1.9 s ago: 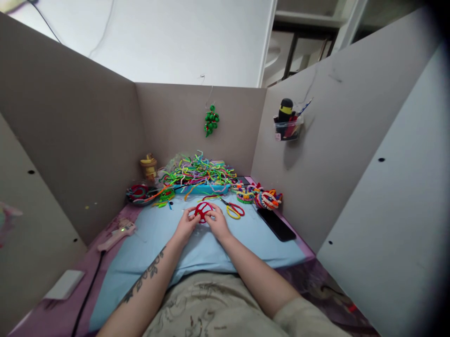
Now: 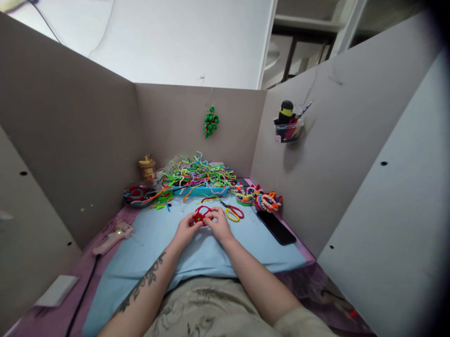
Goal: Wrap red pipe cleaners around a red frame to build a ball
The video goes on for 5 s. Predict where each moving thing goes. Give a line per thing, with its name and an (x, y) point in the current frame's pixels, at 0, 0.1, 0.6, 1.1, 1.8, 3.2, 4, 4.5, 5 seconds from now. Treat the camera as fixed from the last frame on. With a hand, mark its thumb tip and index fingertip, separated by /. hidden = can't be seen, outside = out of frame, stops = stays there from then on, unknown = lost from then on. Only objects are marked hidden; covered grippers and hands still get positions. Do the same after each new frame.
left hand: (204, 222)/(202, 216) (204, 221)/(202, 216) (202, 220)/(201, 214) (203, 220)/(202, 213) (201, 219)/(199, 209) (198, 216)/(192, 211) (198, 218)/(193, 211) (201, 220)/(197, 212) (198, 216)/(191, 208)

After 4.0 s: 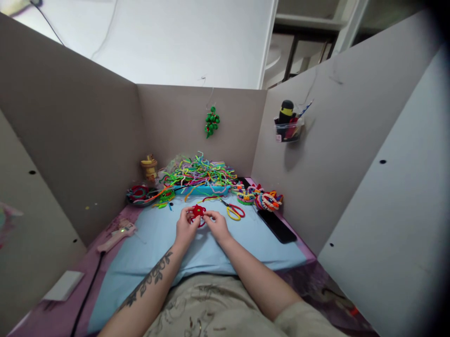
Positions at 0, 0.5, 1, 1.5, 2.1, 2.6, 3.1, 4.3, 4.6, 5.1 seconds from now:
red pipe-cleaner ball frame: (198, 215) (199, 215) (201, 214) (202, 213) (202, 216) (202, 216) (199, 219) (195, 189) (194, 192) (195, 193)
left hand: (200, 216)/(195, 209) (202, 218)/(199, 211) (200, 214)/(193, 206) (201, 214)/(193, 209) (197, 211)/(193, 207) (197, 212)/(194, 206) (195, 213)/(192, 207) (195, 193)/(191, 191) (192, 199)/(188, 195) unknown
right hand: (204, 216)/(203, 213) (206, 215)/(205, 216) (207, 216)/(206, 217) (207, 216)/(206, 217) (204, 220)/(208, 222) (206, 215)/(205, 216) (200, 225)/(202, 226) (196, 190)/(197, 194) (195, 191)/(195, 195) (195, 194)/(196, 198)

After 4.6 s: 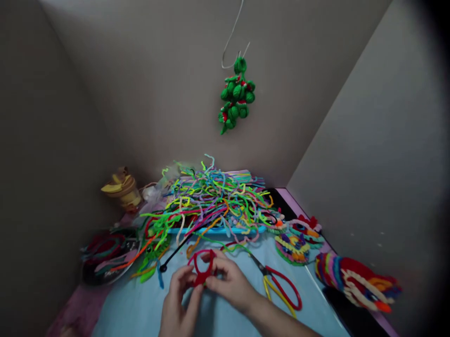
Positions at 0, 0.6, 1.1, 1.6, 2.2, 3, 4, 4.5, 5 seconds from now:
red pipe-cleaner ball frame: (203, 268) (204, 267) (196, 265) (208, 279) (208, 280) (180, 282) (192, 285) (204, 228) (212, 228)
long red pipe cleaner: hidden hidden hidden hidden (176, 184) (188, 223) (186, 248) (279, 204) (233, 234)
right hand: (205, 283)/(205, 283) (205, 278)/(207, 281) (213, 252)/(210, 253) (152, 228)/(144, 232) (170, 183)/(164, 182) (198, 230)/(188, 216) (187, 257)/(188, 232) (282, 207)/(272, 202) (237, 232)/(230, 238)

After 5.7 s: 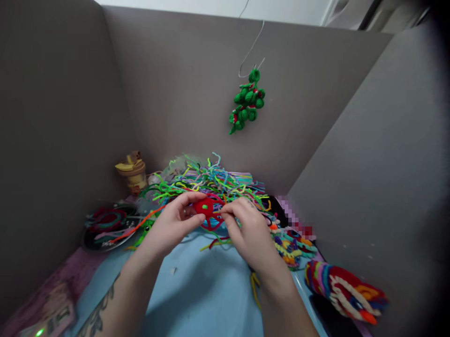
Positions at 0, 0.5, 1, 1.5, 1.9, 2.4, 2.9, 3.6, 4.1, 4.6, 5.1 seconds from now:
red pipe-cleaner ball frame: (209, 212) (208, 209) (207, 203) (206, 199) (209, 199) (213, 202) (214, 201) (234, 190) (212, 194) stops
long red pipe cleaner: (220, 213) hidden hidden hidden hidden (214, 274) (215, 249) (205, 258) (203, 271) (229, 283) (218, 269)
left hand: (208, 216)/(206, 198) (208, 216)/(206, 200) (207, 213)/(205, 199) (208, 213)/(203, 202) (205, 218)/(207, 212) (201, 219)/(209, 219) (201, 217)/(210, 218) (201, 207)/(195, 204) (207, 208)/(203, 198) (204, 205)/(198, 198) (207, 207)/(199, 200)
right hand: (225, 214)/(220, 218) (223, 215)/(220, 222) (220, 216)/(216, 220) (219, 217)/(216, 213) (217, 221)/(215, 206) (210, 226)/(208, 216) (212, 223)/(215, 218) (227, 205)/(231, 201) (205, 225)/(210, 206) (207, 212)/(210, 211) (215, 210)/(215, 213)

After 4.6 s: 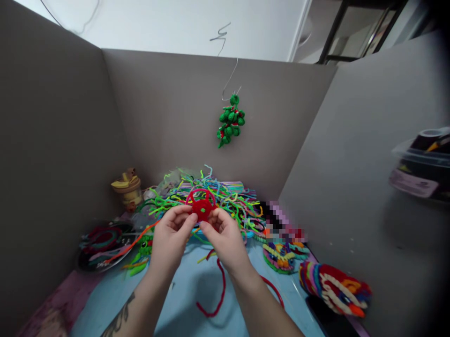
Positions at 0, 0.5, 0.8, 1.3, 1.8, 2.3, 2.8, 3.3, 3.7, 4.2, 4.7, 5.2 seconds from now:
red pipe-cleaner ball frame: (202, 205) (201, 204) (202, 205) (202, 205) (202, 206) (199, 207) (198, 206) (202, 218) (202, 219) (170, 203) (188, 213) (200, 219)
long red pipe cleaner: (223, 286) (213, 275) (216, 283) (215, 278) (209, 273) (215, 284) (210, 266) (208, 241) (207, 225) (206, 210) (217, 225) (218, 250)
left hand: (198, 215)/(192, 209) (200, 217)/(193, 211) (200, 217)/(193, 212) (200, 216)/(193, 212) (199, 216)/(192, 211) (198, 215)/(190, 206) (197, 216)/(188, 204) (199, 218)/(199, 211) (202, 223)/(199, 212) (167, 206)/(161, 195) (185, 213)/(182, 203) (195, 220)/(194, 208)
right hand: (201, 222)/(203, 221) (208, 219)/(208, 223) (205, 220)/(209, 231) (206, 220)/(205, 220) (208, 218)/(207, 226) (204, 220)/(202, 222) (204, 222)/(203, 224) (215, 219)/(210, 222) (215, 217)/(212, 219) (229, 212)/(223, 214) (233, 211)/(226, 208) (228, 217)/(218, 216)

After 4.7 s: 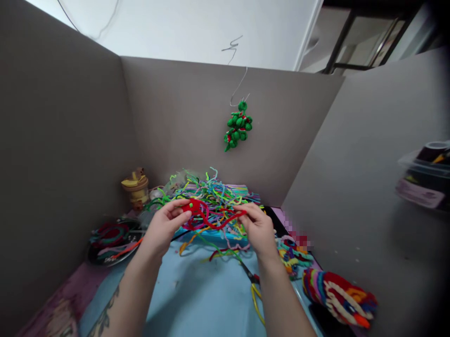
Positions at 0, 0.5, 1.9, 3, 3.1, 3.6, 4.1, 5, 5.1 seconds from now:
red pipe-cleaner ball frame: (195, 213) (207, 219) (206, 209) (203, 210) (207, 210) (210, 212) (212, 214) stops
long red pipe cleaner: (222, 226) (224, 250) (232, 217) (198, 269) (198, 269) (200, 275) (214, 274) (221, 279) (221, 279)
left hand: (192, 213)/(189, 203) (203, 219)/(201, 208) (205, 215)/(199, 206) (201, 213)/(196, 204) (205, 215)/(200, 206) (209, 219)/(205, 209) (214, 224)/(208, 211) stops
right hand: (238, 213)/(232, 210) (234, 218)/(224, 217) (217, 219)/(227, 200) (220, 217)/(217, 214) stops

